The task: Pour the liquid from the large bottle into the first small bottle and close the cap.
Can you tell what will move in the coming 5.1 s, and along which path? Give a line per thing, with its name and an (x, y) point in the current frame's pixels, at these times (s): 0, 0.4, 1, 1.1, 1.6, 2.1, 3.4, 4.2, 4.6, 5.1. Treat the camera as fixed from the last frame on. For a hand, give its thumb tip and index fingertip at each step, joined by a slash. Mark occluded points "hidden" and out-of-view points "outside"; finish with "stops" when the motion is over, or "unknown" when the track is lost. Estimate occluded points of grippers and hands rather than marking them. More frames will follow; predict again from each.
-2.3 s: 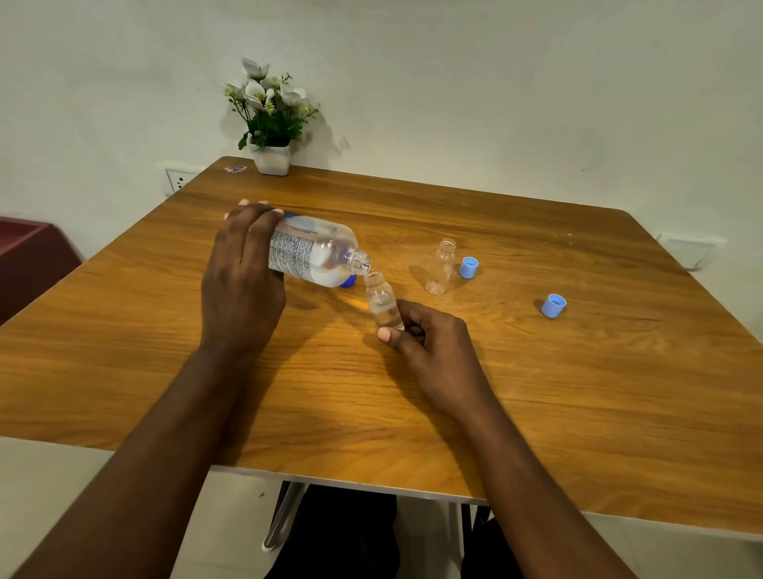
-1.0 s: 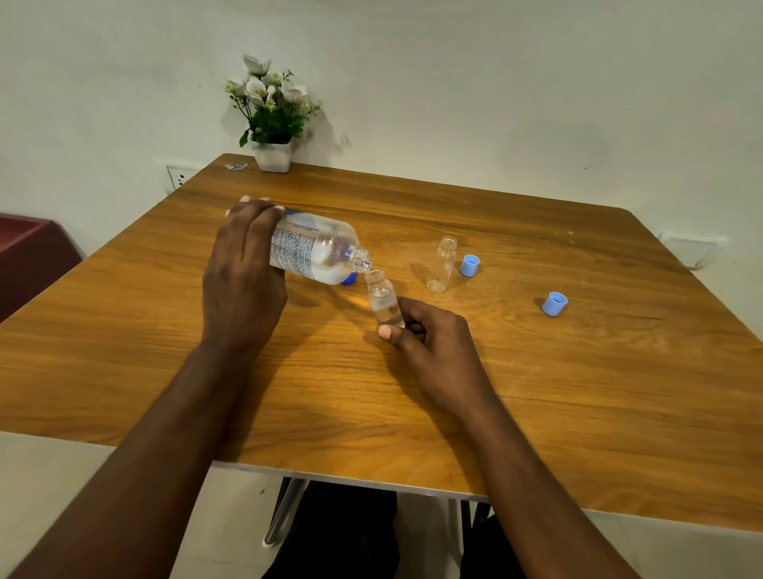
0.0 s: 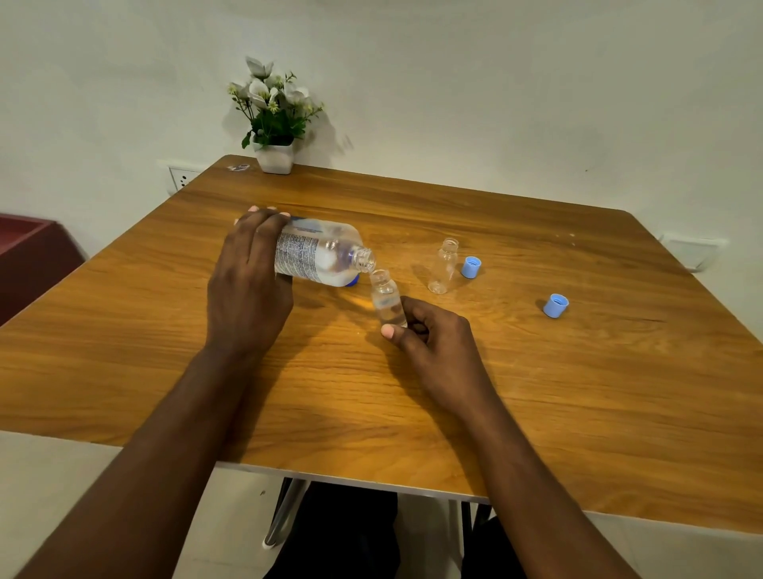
large clear labeled bottle: (310, 251) (314, 250) (287, 234) (282, 234) (276, 238) stops
small clear bottle: (387, 301) (390, 297) (391, 304) (390, 305) (401, 306) (487, 313) (512, 309) stops
light blue cap: (556, 306) (556, 306) (556, 306) (556, 306) (556, 306) (556, 306) (557, 306) (549, 285) (542, 277) (535, 278)
left hand: (273, 267)/(278, 216) (305, 275)/(285, 223) (310, 275)/(272, 231) (311, 274)/(267, 232) (296, 290)/(244, 238) (421, 321)/(423, 299) (513, 331)/(499, 284) (515, 330)/(502, 303) (516, 331)/(508, 306) (515, 331)/(509, 308)
right hand: (385, 325)/(379, 308) (384, 322)/(383, 296) (378, 325)/(385, 302) (378, 326)/(385, 304) (388, 325)/(393, 305) (471, 332)/(478, 313) (562, 311)/(584, 304) (548, 295)/(545, 270) (547, 280)/(531, 253) (543, 280)/(535, 253)

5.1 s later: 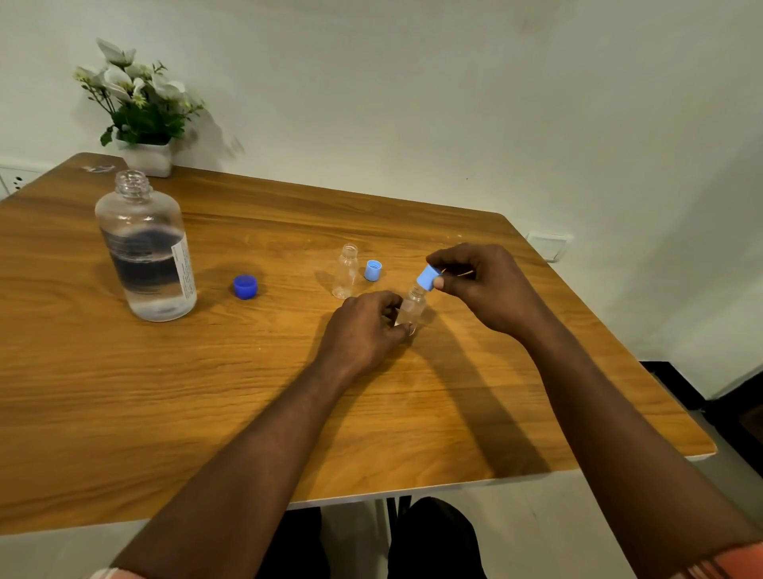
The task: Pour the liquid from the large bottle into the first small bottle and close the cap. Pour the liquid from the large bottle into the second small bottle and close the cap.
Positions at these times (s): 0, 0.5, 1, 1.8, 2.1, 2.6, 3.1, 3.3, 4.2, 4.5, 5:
small clear bottle: (411, 310) (412, 310) (411, 309) (413, 310) (411, 310) (412, 311) (411, 310) (412, 311) (416, 310) (442, 303) (440, 304)
light blue cap: (428, 277) (423, 281) (420, 284) (419, 287) (420, 286) (419, 287) (416, 284) (420, 287) (426, 287) (453, 279) (452, 279)
left hand: (415, 328)/(409, 306) (415, 326)/(409, 305) (412, 328)/(408, 306) (414, 328)/(408, 309) (415, 327)/(408, 305) (414, 328)/(407, 305) (415, 327)/(408, 303) (414, 328)/(404, 302) (408, 334)/(408, 301) (415, 338)/(406, 300) (361, 315)/(365, 299)
right hand: (434, 278)/(426, 254) (412, 285)/(420, 273) (430, 267)/(419, 257) (415, 276)/(415, 273) (432, 280)/(412, 264) (420, 281)/(415, 270) (414, 278)/(418, 272) (420, 289)/(410, 264) (408, 319)/(412, 309) (431, 308)/(442, 297) (376, 321)/(380, 305)

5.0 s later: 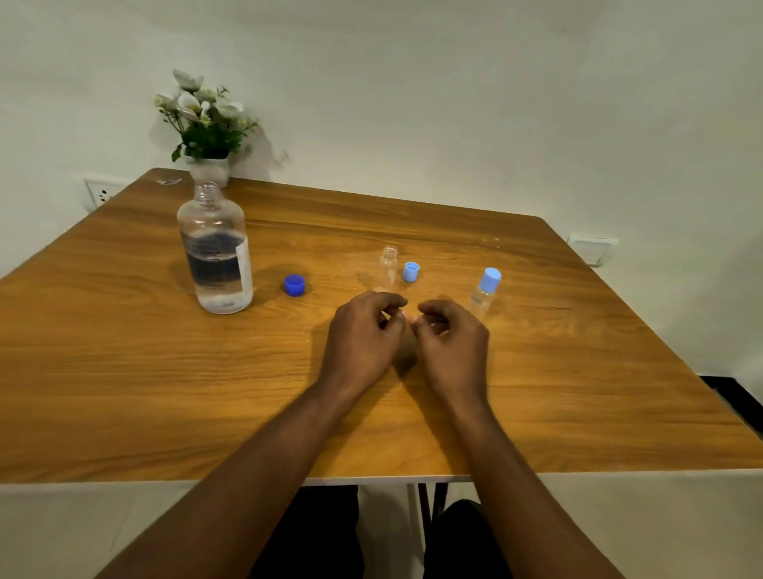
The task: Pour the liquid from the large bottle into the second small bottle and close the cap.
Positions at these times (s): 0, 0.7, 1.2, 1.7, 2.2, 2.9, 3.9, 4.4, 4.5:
small clear bottle: (386, 271) (366, 285) (298, 308) (296, 291) (307, 286) (307, 289) (305, 296) stops
left hand: (401, 312)/(405, 297) (289, 296)/(291, 283) (221, 301)/(165, 266) (253, 283)/(200, 242) (246, 283)/(206, 233) (224, 283)/(204, 231) (188, 274)/(185, 220) (180, 270)/(182, 219) (180, 268)/(180, 218)
right hand: (415, 318)/(419, 303) (349, 299)/(371, 281) (305, 325)/(315, 282) (289, 315)/(303, 282) (304, 308)/(306, 279) (306, 311)/(306, 291) (304, 316)/(301, 296) stops

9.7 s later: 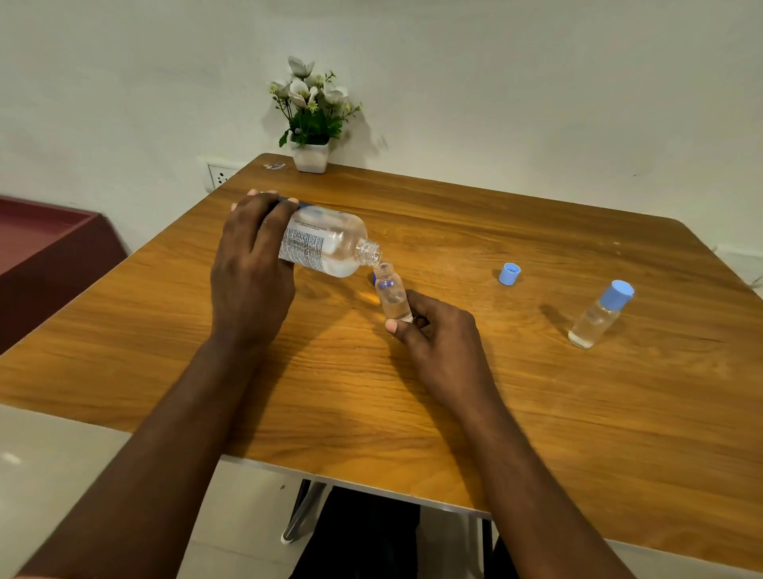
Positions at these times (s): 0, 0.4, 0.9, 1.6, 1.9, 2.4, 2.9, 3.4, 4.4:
small clear bottle: (392, 294) (392, 294) (392, 294) (392, 294) (392, 294) (392, 295) (392, 295) (394, 292) (425, 284)
left hand: (275, 248)/(284, 201) (275, 249)/(284, 202) (273, 247)/(283, 201) (275, 247)/(284, 202) (272, 248)/(284, 201) (272, 248)/(283, 200) (274, 248)/(284, 202) (300, 267)/(294, 211) (329, 259)/(265, 205)
right hand: (391, 319)/(386, 301) (390, 321)/(386, 302) (390, 319)/(386, 300) (391, 321)/(387, 300) (390, 320)/(388, 302) (390, 320)/(386, 300) (390, 320)/(385, 301) (390, 317)/(388, 307) (413, 305)/(420, 282)

